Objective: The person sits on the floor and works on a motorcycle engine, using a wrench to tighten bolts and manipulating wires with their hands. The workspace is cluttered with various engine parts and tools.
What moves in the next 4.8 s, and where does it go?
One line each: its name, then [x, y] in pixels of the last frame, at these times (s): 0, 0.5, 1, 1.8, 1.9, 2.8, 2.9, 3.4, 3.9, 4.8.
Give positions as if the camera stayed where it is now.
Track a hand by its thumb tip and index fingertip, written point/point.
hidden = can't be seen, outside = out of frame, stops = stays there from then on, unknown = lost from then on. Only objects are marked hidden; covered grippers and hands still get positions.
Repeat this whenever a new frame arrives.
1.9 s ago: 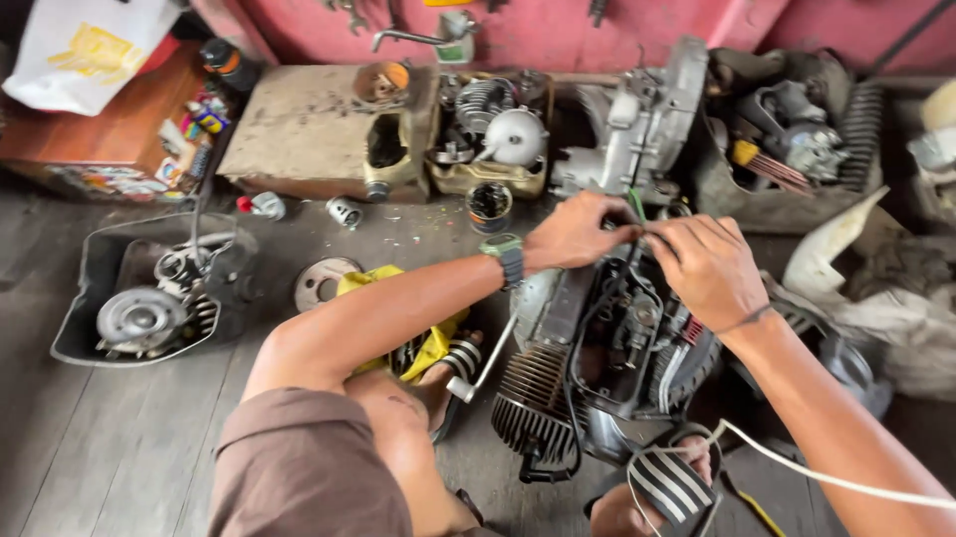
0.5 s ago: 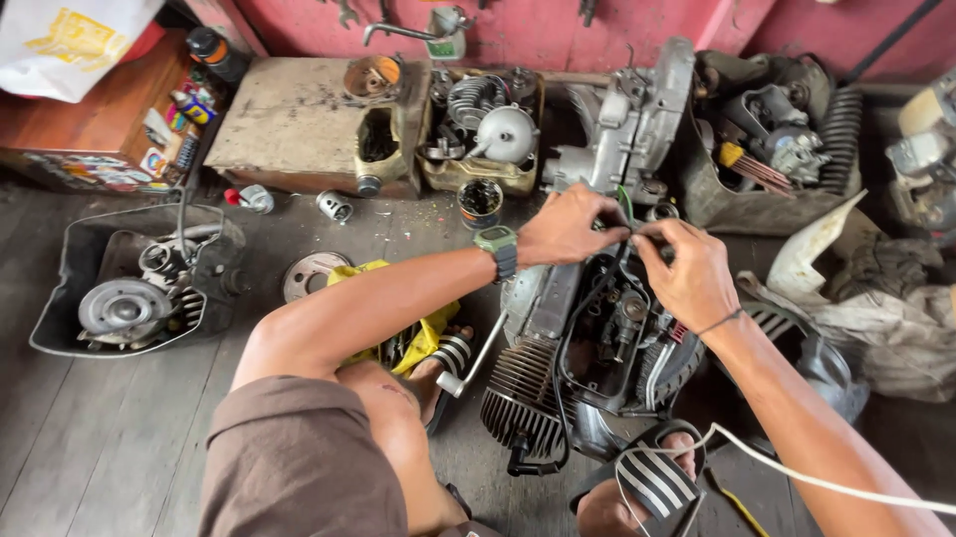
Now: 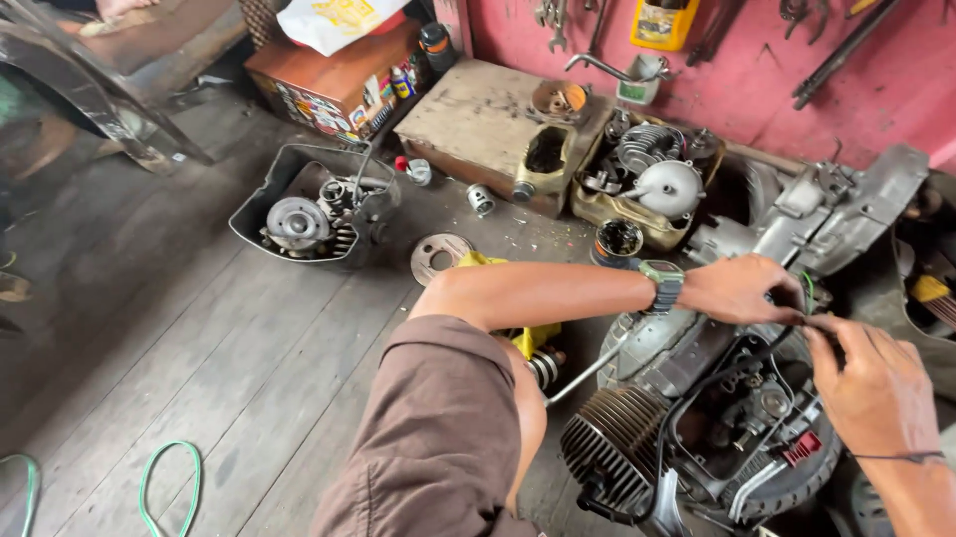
thin green engine wires: [807, 294] [813, 297] [823, 298] [828, 298] [830, 301] [804, 303] [809, 308] [798, 305] [806, 311] [802, 314]
left hand: [794, 318]/[794, 314] [796, 320]/[792, 325] [800, 324]/[801, 326] [802, 325]/[802, 319] [800, 326]/[799, 322] [781, 329]/[781, 326] [786, 335]/[787, 329] [780, 326]/[780, 328] stops
right hand: [816, 334]/[824, 322] [820, 341]/[815, 323] [828, 333]/[822, 334] [824, 336]/[818, 341] [830, 335]/[819, 338] [798, 339]/[800, 338] [803, 348]/[803, 344] [798, 347]/[808, 346] [801, 352]/[810, 356] [816, 349]/[824, 338]

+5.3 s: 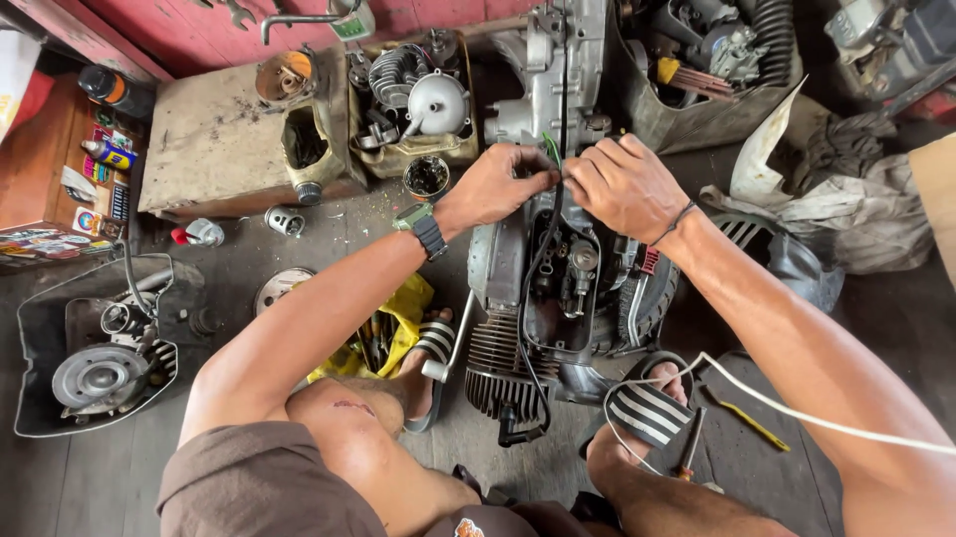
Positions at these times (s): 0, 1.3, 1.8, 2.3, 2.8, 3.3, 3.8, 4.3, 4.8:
left hand: [553, 177]/[555, 180] [554, 185]/[552, 190] [548, 179]/[553, 180] [545, 178]/[548, 185] [543, 184]/[543, 185] [535, 172]/[525, 174] [534, 174]/[529, 174] [520, 176]/[521, 169] [519, 183]/[522, 155]
right hand: [565, 172]/[578, 166] [562, 184]/[570, 181] [577, 178]/[571, 181] [571, 176]/[576, 173] [560, 186]/[562, 187] [609, 173]/[604, 175] [616, 189]/[611, 187] [612, 194]/[611, 195] [601, 202]/[598, 203]

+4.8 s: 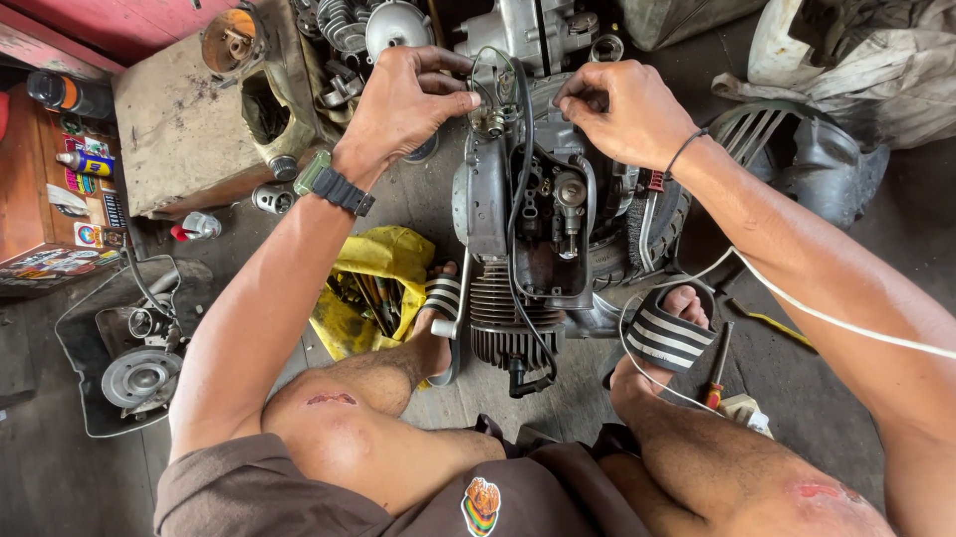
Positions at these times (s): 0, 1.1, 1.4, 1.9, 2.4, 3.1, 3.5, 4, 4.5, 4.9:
thin green engine wires: [491, 67] [505, 72] [502, 70] [501, 72] [505, 75] [497, 71] [503, 72] [505, 73] [510, 75] [515, 80]
left hand: [472, 106]/[471, 71] [495, 98]/[490, 70] [493, 100]/[500, 85] [499, 106]/[505, 87] [495, 108]/[502, 91] [486, 99]/[475, 71] [493, 94]/[480, 75] [493, 92]/[492, 85] [504, 88]/[500, 86] [511, 92]/[500, 91]
right hand: [572, 108]/[570, 110] [529, 109]/[529, 92] [520, 105]/[518, 88] [520, 96]/[524, 88] [514, 98]/[525, 121] [563, 62]/[552, 64] [533, 80]/[527, 68] [526, 78]/[532, 70] [536, 81]/[537, 79] [534, 78]/[541, 80]

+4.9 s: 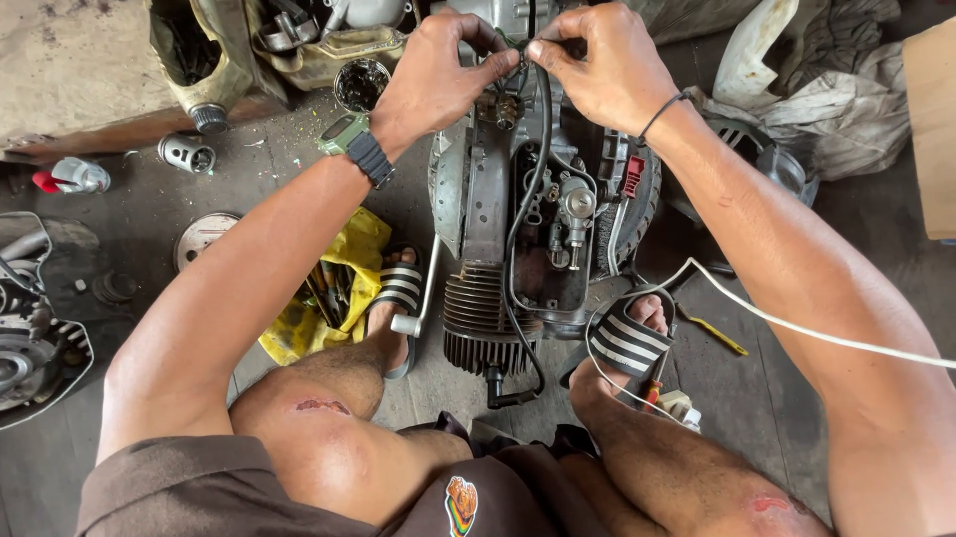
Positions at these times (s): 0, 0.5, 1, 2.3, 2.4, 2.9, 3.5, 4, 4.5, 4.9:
thin green engine wires: [515, 48] [513, 49] [508, 63] [512, 58] [512, 58] [509, 55] [507, 52] [502, 57] stops
right hand: [539, 50]/[544, 54] [532, 49]/[538, 49] [531, 69]/[524, 52] [536, 56]/[541, 62] [539, 51]/[542, 54] [528, 35]/[540, 28] [532, 31]/[534, 30] [532, 60]/[521, 47] [530, 64]/[521, 44] [521, 57]/[520, 46]

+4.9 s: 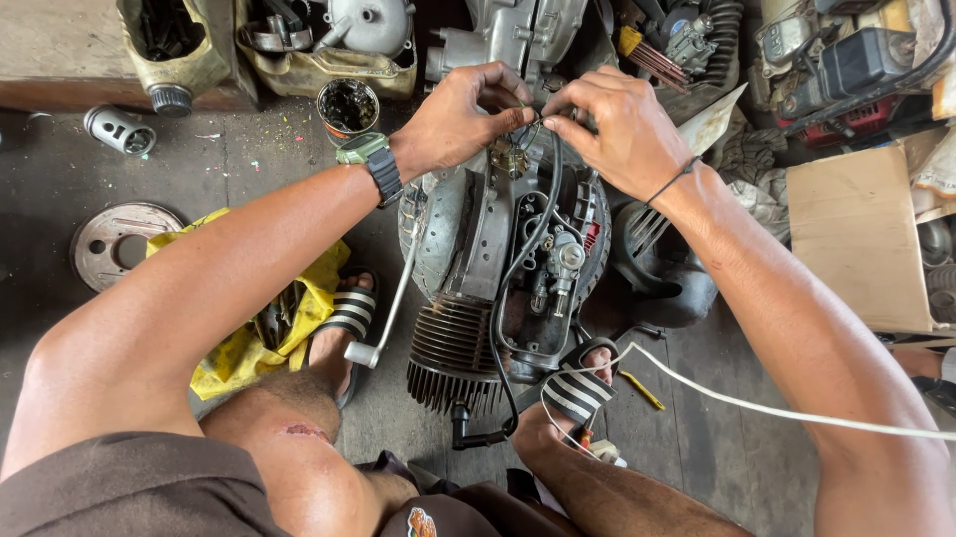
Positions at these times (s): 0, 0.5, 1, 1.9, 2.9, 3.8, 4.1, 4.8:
right hand: [555, 123]/[557, 115] [547, 121]/[550, 114] [549, 124]/[552, 115] [545, 119]/[562, 138] [550, 126]/[555, 124] [547, 127]/[557, 137] [547, 127]/[558, 137] [548, 130]/[542, 128]

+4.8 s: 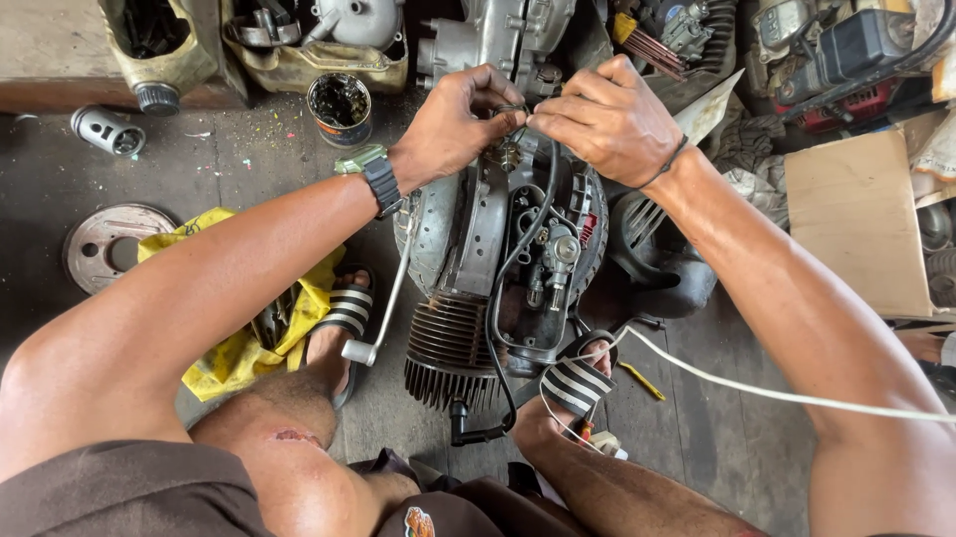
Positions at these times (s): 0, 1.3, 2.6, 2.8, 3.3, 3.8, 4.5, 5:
right hand: [541, 121]/[534, 119] [536, 136]/[537, 141] [543, 127]/[544, 116] [548, 116]/[547, 109] [541, 131]/[544, 99] [537, 119]/[541, 110] [543, 139]/[553, 105] [544, 138]/[551, 129]

